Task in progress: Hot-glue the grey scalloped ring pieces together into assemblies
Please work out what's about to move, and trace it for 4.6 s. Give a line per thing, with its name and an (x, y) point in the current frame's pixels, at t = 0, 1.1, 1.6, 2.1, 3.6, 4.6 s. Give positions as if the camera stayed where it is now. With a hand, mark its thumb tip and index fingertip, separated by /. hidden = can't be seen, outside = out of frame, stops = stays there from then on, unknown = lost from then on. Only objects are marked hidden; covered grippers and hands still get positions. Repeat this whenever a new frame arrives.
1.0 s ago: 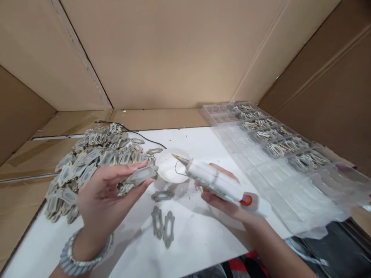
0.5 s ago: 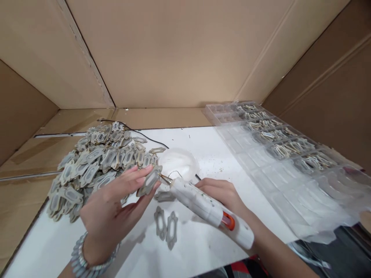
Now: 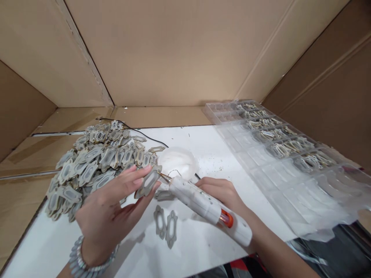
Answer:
white hot glue gun: (204, 205) (206, 203) (211, 186) (223, 173) (325, 119) (213, 202)
grey scalloped ring assembly: (148, 181) (149, 184) (111, 171) (84, 162) hidden hidden
grey scalloped ring piece: (164, 195) (164, 195) (164, 195) (164, 195) (166, 194) (151, 175)
right hand: (197, 200)/(195, 206) (199, 198)/(204, 210) (202, 193)/(216, 199) (206, 184)/(220, 191) (285, 126)/(287, 129) (204, 183)/(200, 186)

